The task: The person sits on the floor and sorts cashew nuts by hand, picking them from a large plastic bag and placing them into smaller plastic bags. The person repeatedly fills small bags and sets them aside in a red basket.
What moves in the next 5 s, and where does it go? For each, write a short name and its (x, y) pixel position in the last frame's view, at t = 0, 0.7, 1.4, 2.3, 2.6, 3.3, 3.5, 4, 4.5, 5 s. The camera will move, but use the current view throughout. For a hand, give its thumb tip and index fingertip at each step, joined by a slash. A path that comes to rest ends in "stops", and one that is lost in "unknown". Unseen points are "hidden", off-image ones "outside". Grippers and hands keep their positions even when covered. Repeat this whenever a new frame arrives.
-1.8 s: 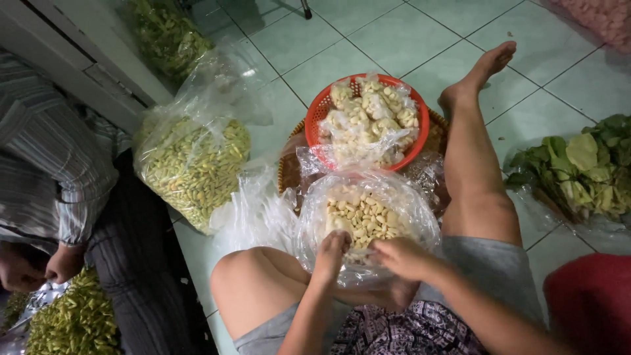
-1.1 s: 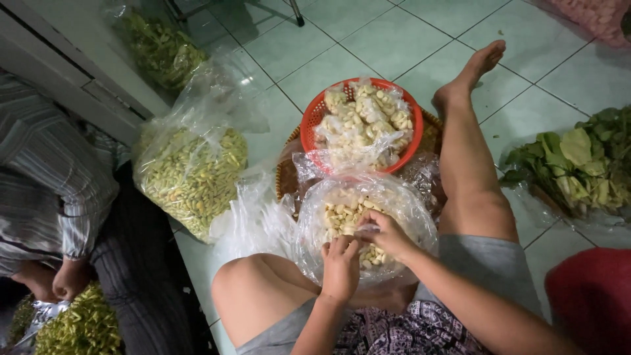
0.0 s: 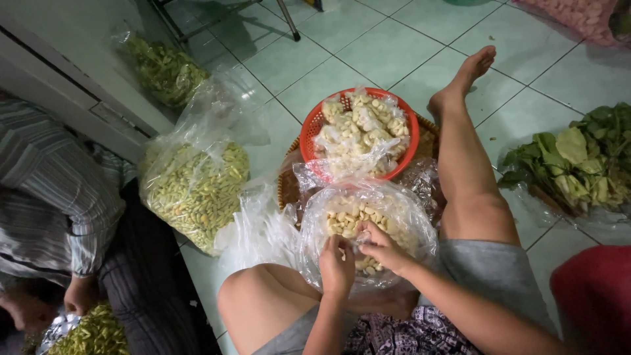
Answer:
small plastic bag of cashews: (359, 250) (363, 254) (362, 248) (400, 134) stops
small clear plastic bag: hidden hidden hidden (259, 222) (295, 242) (354, 233) (351, 234) (349, 207) (339, 216) (337, 235)
left hand: (348, 246)/(348, 247) (353, 249)/(356, 251) (318, 235)/(317, 235) (263, 230)/(259, 231) (311, 246)/(306, 247) (277, 246)/(278, 242) (276, 242)/(278, 251) (348, 256)/(345, 255) (350, 257)/(347, 256) (357, 258)/(355, 261)
right hand: (359, 248)/(355, 235) (357, 241)/(353, 239) (358, 229)/(360, 239) (359, 216)/(356, 205) (332, 265)/(329, 247) (416, 221)/(415, 217) (416, 207)/(425, 215) (353, 259)/(348, 255) (358, 248)/(370, 247) (365, 240)/(365, 238)

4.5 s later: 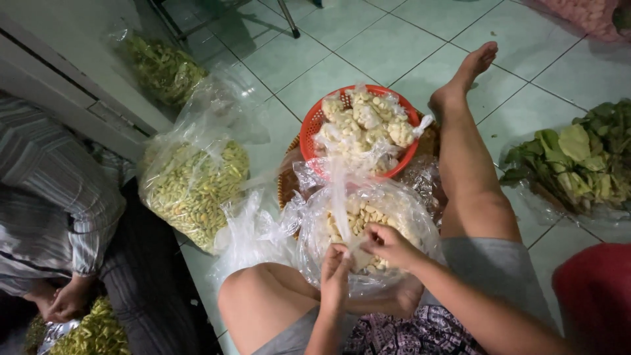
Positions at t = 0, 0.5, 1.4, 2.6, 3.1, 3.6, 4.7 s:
small clear plastic bag: (341, 215) (340, 235) (345, 242) (336, 237) (338, 238) (349, 247) (351, 245)
handful of cashews: hidden hidden hidden hidden (360, 233) (370, 221) hidden
left hand: (353, 256)/(350, 255) (360, 257)/(357, 260) (356, 253)/(354, 250) (333, 243)/(334, 250) (334, 245)/(333, 234) (360, 253)/(352, 234) (365, 250)/(353, 233)
right hand: (360, 247)/(373, 246) (368, 239)/(368, 237) (367, 243)/(364, 238) (351, 215)/(348, 208) (357, 239)/(351, 230) (362, 212)/(364, 207) (354, 235)/(356, 234)

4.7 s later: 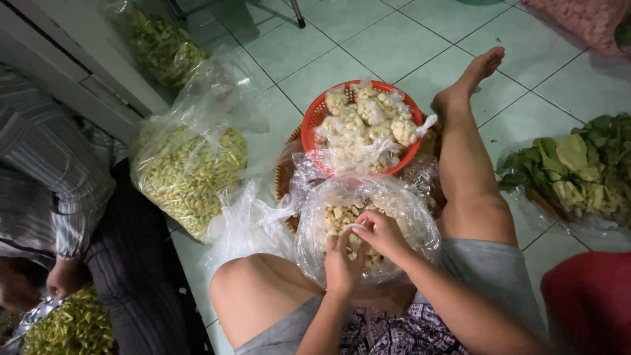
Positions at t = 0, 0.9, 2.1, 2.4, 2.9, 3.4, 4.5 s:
left hand: (363, 245)/(352, 228) (343, 246)/(336, 230) (337, 235)/(337, 231) (344, 238)/(340, 233) (348, 233)/(349, 235) (340, 231)/(346, 230) (336, 232)/(340, 231)
right hand: (353, 230)/(356, 229) (353, 217)/(343, 220) (360, 220)/(363, 222) (361, 231)/(363, 232) (356, 211)/(351, 213) (351, 216)/(341, 217) (362, 238)/(352, 235)

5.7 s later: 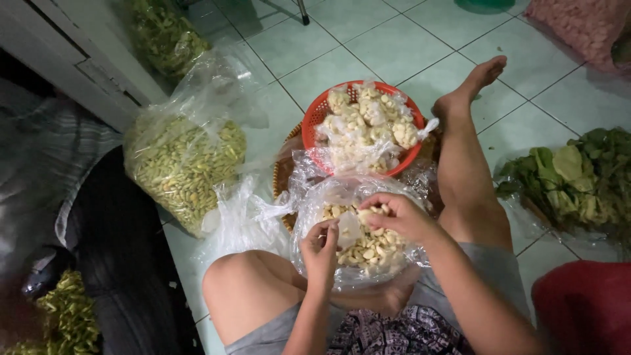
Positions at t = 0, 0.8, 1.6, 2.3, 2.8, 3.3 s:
small clear plastic bag: (348, 230) (347, 231) (335, 218) (391, 263) (364, 263) (348, 252)
left hand: (334, 224)/(338, 220) (340, 229)/(344, 219) (317, 210)/(322, 200) (376, 279)/(379, 300) (356, 263)/(353, 260) (338, 237)/(347, 243)
right hand: (366, 223)/(360, 211) (354, 229)/(352, 224) (351, 226)/(350, 225) (434, 163)/(428, 160) (380, 262)/(392, 270) (359, 263)/(364, 266)

